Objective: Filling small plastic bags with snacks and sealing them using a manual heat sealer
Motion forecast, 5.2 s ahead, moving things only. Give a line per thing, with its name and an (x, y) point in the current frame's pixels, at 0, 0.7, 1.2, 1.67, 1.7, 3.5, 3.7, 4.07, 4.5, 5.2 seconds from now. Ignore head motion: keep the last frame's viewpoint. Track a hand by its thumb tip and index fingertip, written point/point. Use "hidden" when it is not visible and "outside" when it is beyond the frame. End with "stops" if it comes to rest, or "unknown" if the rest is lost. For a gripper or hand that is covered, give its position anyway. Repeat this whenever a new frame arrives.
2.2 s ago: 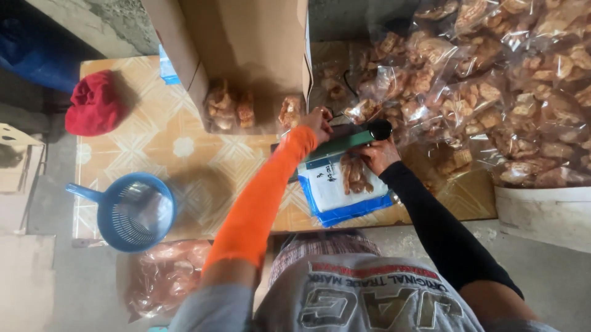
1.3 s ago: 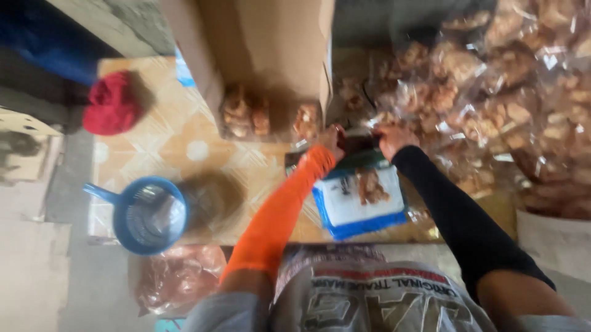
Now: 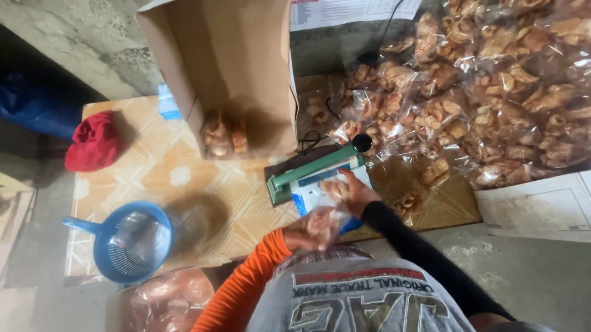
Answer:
small clear snack bag: (321, 224) (359, 175) (342, 180) (360, 210) (363, 212) (347, 188) (347, 188) (347, 188) (342, 186) hidden
small clear snack bag: (215, 127) (215, 127) (215, 127) (215, 127) (215, 127) (215, 127) (217, 134) (222, 137) (317, 227) (353, 177)
left hand: (324, 253)/(333, 213) (355, 211)/(360, 156) (332, 190)/(328, 185) (338, 201)/(336, 185) (337, 197)/(334, 182) (254, 141)/(255, 130) (225, 141)/(223, 132) (223, 135)/(216, 111) (314, 194)/(331, 202) (347, 215)/(358, 176)
right hand: (354, 180)/(366, 151) (368, 157)/(365, 151) (361, 175)/(365, 176) (381, 189)/(376, 183) (374, 186)/(371, 183) (354, 150)/(355, 151) (353, 147)/(352, 147) (354, 133)/(353, 129) (352, 181)/(340, 184) (381, 157)/(367, 155)

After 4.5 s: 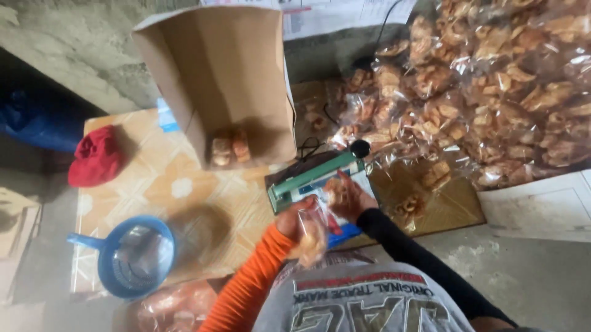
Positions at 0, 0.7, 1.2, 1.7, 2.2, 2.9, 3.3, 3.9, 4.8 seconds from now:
green heat sealer: (314, 179) (314, 179) (314, 179) (314, 179) (314, 179) (327, 170) (326, 182) (314, 181) (312, 178)
small clear snack bag: (311, 235) (343, 186) (341, 192) (361, 219) (345, 201) (344, 191) (344, 191) (344, 191) (388, 178)
small clear snack bag: (241, 147) (241, 147) (241, 147) (241, 147) (241, 147) (241, 147) (241, 147) (237, 149) (322, 221)
left hand: (307, 202)/(325, 210) (340, 223)/(350, 184) (332, 206)/(334, 192) (337, 207)/(334, 203) (326, 177)/(321, 177) (326, 159)/(328, 155) (328, 170)/(324, 161) (242, 162)/(239, 160) (329, 235)/(328, 210)
right hand: (347, 186)/(335, 190) (369, 165)/(356, 164) (356, 186)/(358, 187) (376, 197)/(376, 195) (346, 182)/(348, 183) (345, 138)/(341, 140) (357, 156)/(350, 155) (344, 145)/(342, 144) (380, 177)/(384, 170)

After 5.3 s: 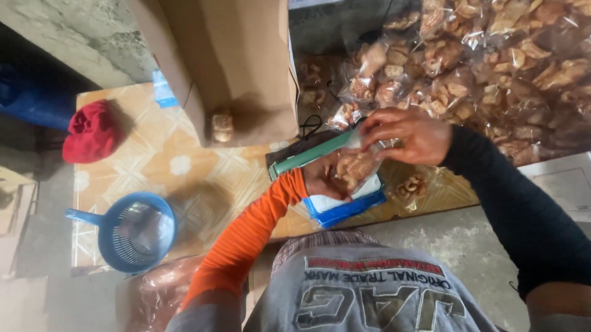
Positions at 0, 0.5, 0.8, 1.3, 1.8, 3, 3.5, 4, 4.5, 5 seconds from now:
small clear snack bag: (356, 166) (340, 172) (338, 172) (349, 182) (341, 171) (341, 170) (341, 170) (361, 180) hidden hidden
small clear snack bag: (222, 127) (222, 127) (222, 127) (222, 127) (222, 127) (222, 129) (266, 181) (318, 199) (357, 161) (353, 171)
left hand: (348, 203)/(361, 155) (333, 187)/(335, 171) (333, 179)/(329, 182) (329, 170)/(329, 165) (323, 128)/(330, 136) (218, 135)/(214, 134) (254, 148)/(258, 151) (329, 223)/(330, 173) (359, 196)/(363, 155) (344, 178)/(343, 171)
right hand: (374, 160)/(361, 151) (358, 168)/(361, 167) (359, 174)/(359, 174) (352, 163)/(353, 167) (349, 152)/(343, 153) (350, 129)/(344, 129) (376, 112)/(370, 112) (358, 185)/(365, 158) (381, 145)/(369, 140) (369, 166)/(373, 165)

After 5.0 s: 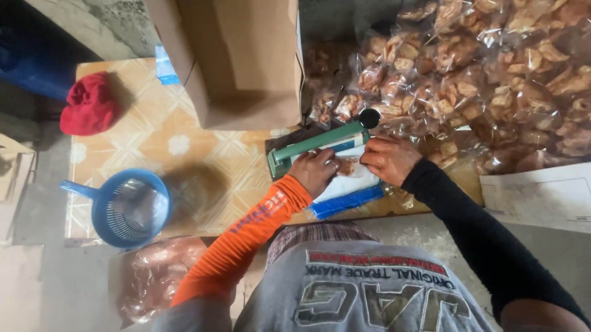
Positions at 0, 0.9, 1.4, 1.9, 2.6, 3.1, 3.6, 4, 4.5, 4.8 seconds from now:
green heat sealer: (317, 148) (317, 148) (329, 145) (336, 143) (320, 152) (318, 156) (336, 162) stops
small clear snack bag: (348, 167) (352, 177) (350, 173) (351, 168) (351, 168) (348, 171) (357, 181) (364, 192) (355, 199) (357, 193)
left hand: (339, 174)/(339, 167) (335, 164)/(335, 152) (327, 118)/(325, 117) (332, 130)/(334, 129) (340, 160)/(332, 146) (344, 151)/(348, 157) (352, 174)/(355, 159) (367, 219)/(345, 158) (364, 188)/(359, 183) (354, 183)/(356, 187)
right hand: (365, 163)/(370, 163) (365, 154)/(361, 156) (356, 151)/(352, 152) (380, 105)/(379, 93) (356, 126)/(352, 124) (353, 127)/(350, 128) (380, 120)/(389, 102) (362, 197)/(379, 175) (362, 188)/(363, 176) (346, 189)/(357, 177)

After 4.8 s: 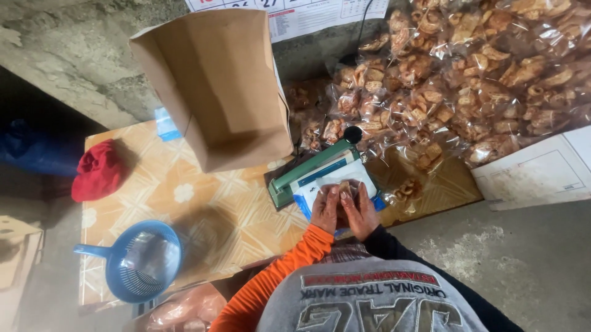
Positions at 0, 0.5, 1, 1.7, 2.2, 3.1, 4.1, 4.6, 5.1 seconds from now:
small clear snack bag: (345, 198) (359, 169) hidden hidden hidden hidden hidden hidden hidden
small clear snack bag: (406, 192) (406, 192) (406, 192) (408, 186) (397, 173) (388, 112) hidden hidden hidden
left hand: (339, 188)/(342, 192) (317, 187)/(324, 185) (306, 186)/(297, 168) (304, 200)/(296, 177) (302, 201)/(297, 176) (326, 210)/(317, 171) (323, 219)/(323, 189) stops
right hand: (334, 196)/(343, 185) (363, 160)/(357, 157) (362, 161)/(376, 145) (401, 186)/(410, 178) (394, 176)/(401, 184) (390, 123)/(390, 117) (348, 202)/(351, 171) stops

